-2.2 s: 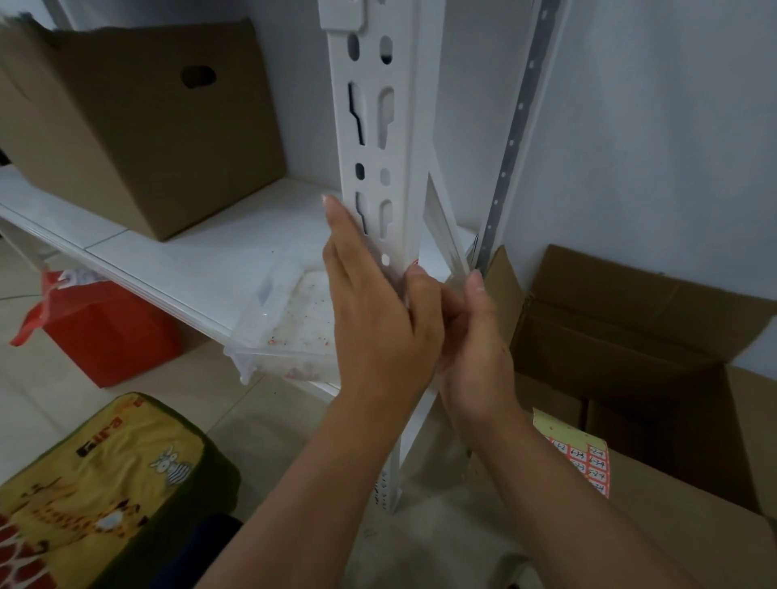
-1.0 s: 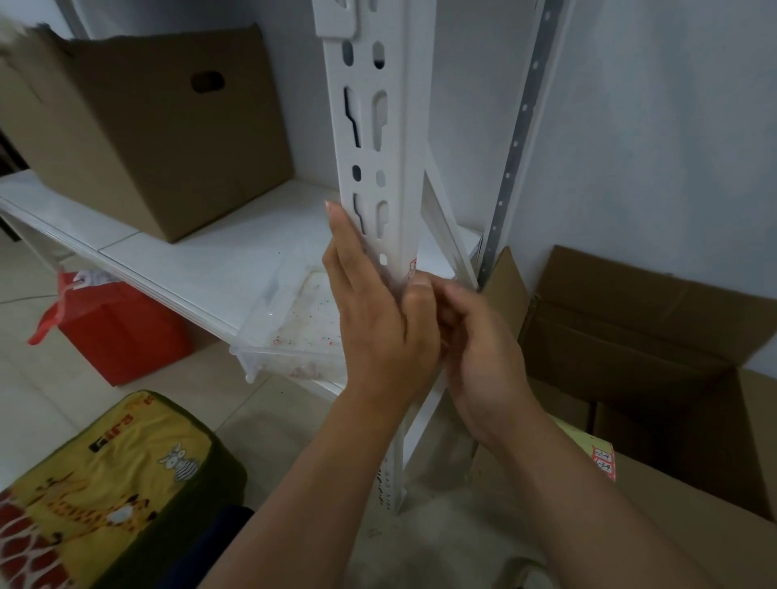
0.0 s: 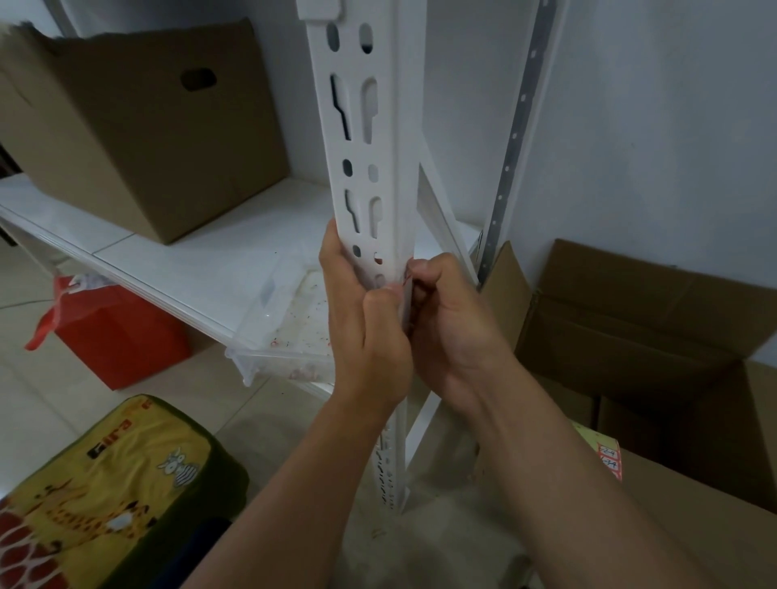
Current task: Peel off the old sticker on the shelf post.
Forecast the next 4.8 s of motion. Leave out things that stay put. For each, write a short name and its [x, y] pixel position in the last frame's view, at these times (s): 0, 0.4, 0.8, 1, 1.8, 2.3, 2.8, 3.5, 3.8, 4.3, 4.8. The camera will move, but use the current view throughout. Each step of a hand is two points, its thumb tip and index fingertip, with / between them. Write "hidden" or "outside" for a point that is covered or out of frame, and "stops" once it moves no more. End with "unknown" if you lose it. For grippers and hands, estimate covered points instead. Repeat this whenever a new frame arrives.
left hand: [389, 286]/[351, 212] [387, 289]/[357, 213] [389, 292]/[364, 216] [388, 293]/[363, 215] [387, 292]/[364, 214] [391, 287]/[367, 220] [391, 282]/[364, 216] [418, 292]/[395, 253] [419, 285]/[427, 284] [315, 249]/[340, 301] [314, 283]/[320, 318]
right hand: [402, 270]/[363, 265] [400, 269]/[362, 264] [403, 271]/[369, 268] [402, 270]/[360, 264] [412, 286]/[390, 276] [407, 267]/[399, 281] [404, 268]/[396, 291] [429, 282]/[421, 302] [429, 299]/[428, 312] [415, 295]/[413, 287] [411, 294]/[411, 263]

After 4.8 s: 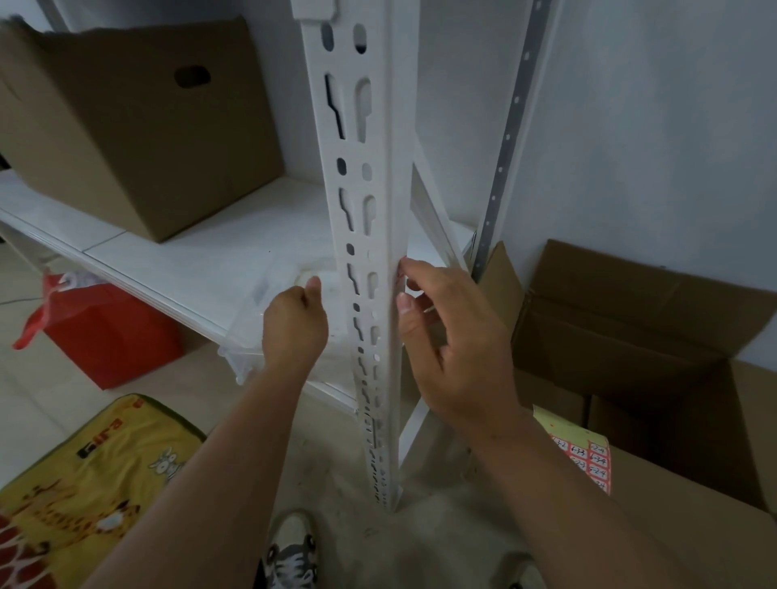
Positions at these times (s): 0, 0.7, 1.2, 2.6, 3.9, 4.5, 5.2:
left hand: [308, 281]/[314, 317] [336, 257]/[375, 281] [336, 262]/[375, 279] [334, 263]/[377, 283] [361, 273]/[346, 245] [418, 286]/[415, 287] [319, 258]/[349, 306]
right hand: [404, 292]/[404, 261] [412, 274]/[408, 263] [412, 273]/[408, 266] [407, 271]/[407, 262] [427, 314]/[406, 306] [459, 315]/[418, 309] [454, 315]/[410, 307]

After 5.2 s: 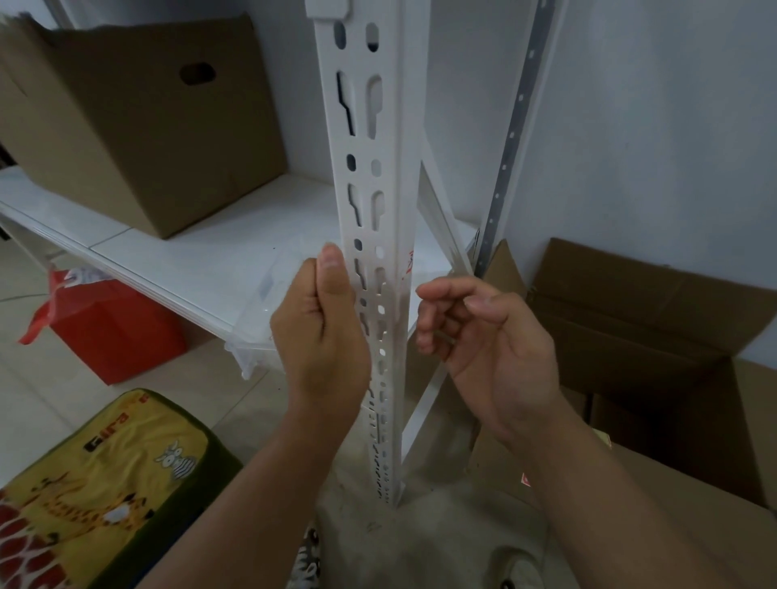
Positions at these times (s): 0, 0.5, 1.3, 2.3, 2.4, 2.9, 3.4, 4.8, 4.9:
left hand: [327, 253]/[357, 301] [318, 244]/[330, 271] [327, 282]/[334, 307] [339, 249]/[391, 265] [340, 250]/[393, 267] [339, 251]/[399, 269] [336, 255]/[387, 278] [338, 267]/[359, 302] [315, 255]/[331, 310]
right hand: [460, 310]/[416, 302] [434, 313]/[412, 293] [413, 304]/[415, 277] [404, 289]/[407, 284] [405, 288]/[408, 286] [403, 288]/[408, 282] [401, 291]/[399, 297] [473, 288]/[402, 307] [430, 305]/[404, 300]

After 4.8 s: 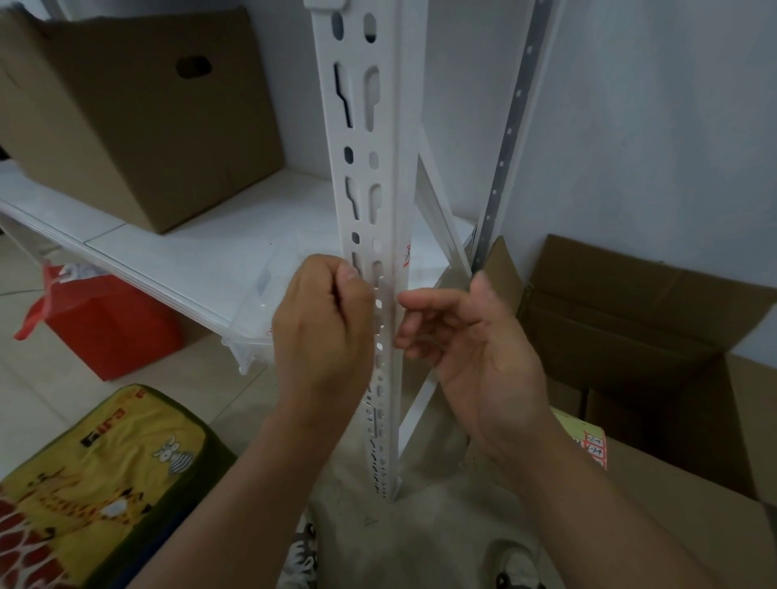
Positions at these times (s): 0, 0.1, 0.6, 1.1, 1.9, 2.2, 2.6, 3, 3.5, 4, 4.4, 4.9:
left hand: [336, 260]/[356, 295] [312, 249]/[328, 303] [327, 255]/[347, 277] [341, 249]/[398, 273] [339, 251]/[399, 273] [341, 250]/[400, 276] [340, 250]/[397, 278] [340, 250]/[398, 278] [340, 253]/[400, 278] [340, 250]/[400, 273] [342, 253]/[396, 276] [341, 252]/[393, 265]
right hand: [469, 281]/[399, 300] [427, 298]/[401, 293] [417, 268]/[408, 253] [414, 265]/[407, 246] [412, 266]/[404, 254] [416, 263]/[406, 253] [412, 267]/[406, 251] [413, 264]/[406, 256] [412, 267]/[410, 269] [414, 269]/[406, 250] stops

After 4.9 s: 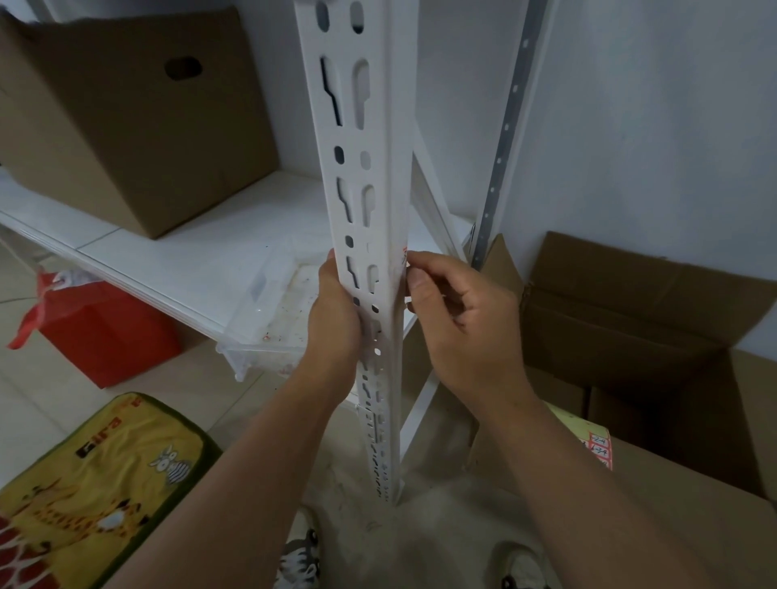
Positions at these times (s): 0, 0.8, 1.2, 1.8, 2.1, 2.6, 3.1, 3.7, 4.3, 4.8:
small red and white sticker: [406, 256] [405, 254] [404, 255] [406, 258] [405, 256] [405, 255] [405, 255] [407, 257] [407, 260] [426, 277]
left hand: [336, 255]/[390, 267] [337, 258]/[384, 275] [338, 260]/[385, 281] [339, 258]/[396, 278] [340, 260]/[395, 279] [338, 258]/[389, 279] [340, 257]/[396, 283] [340, 257]/[388, 277] [340, 258]/[378, 275] [331, 265]/[371, 282]
right hand: [416, 270]/[401, 249] [411, 266]/[399, 256] [413, 261]/[400, 261] [409, 264]/[396, 262] [407, 255]/[399, 273] [409, 257]/[400, 261] [409, 257]/[405, 269] [406, 262]/[395, 249] [407, 257]/[398, 252] [428, 278]/[418, 276]

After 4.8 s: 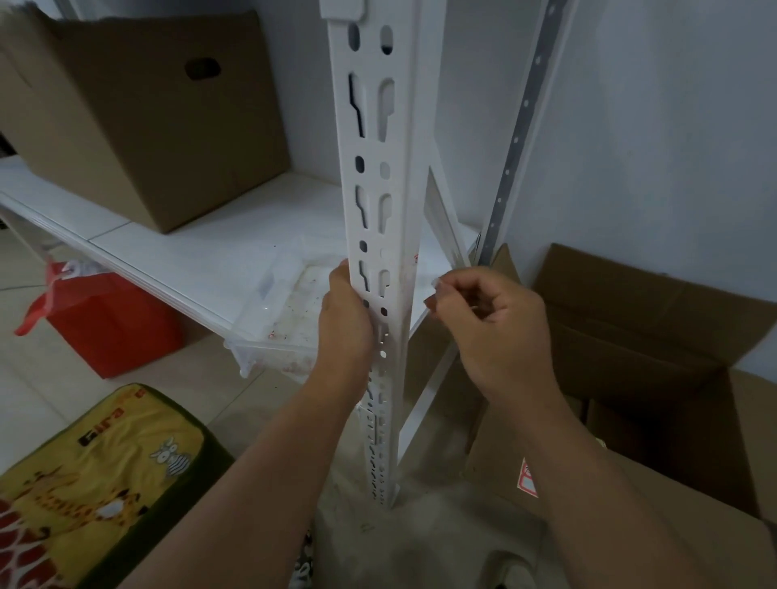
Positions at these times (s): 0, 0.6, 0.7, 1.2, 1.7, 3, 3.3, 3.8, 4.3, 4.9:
small red and white sticker: [435, 284] [457, 303] [458, 300] [435, 304] [450, 305] hidden hidden hidden hidden hidden
left hand: [341, 268]/[380, 287] [440, 295]/[441, 289] [444, 294]/[453, 294] [420, 292]/[447, 308] [438, 305]/[459, 313] [297, 265]/[316, 269] [319, 263]/[338, 295] [334, 270]/[347, 297] [318, 301]/[312, 331] [327, 244]/[341, 223]
right hand: [436, 285]/[427, 282] [457, 302]/[443, 300] [455, 305]/[441, 304] [436, 312]/[425, 311] [455, 309]/[436, 307] [447, 276]/[426, 279] [440, 277]/[421, 277] [442, 279]/[424, 282] [438, 288]/[419, 288] [423, 288]/[419, 255]

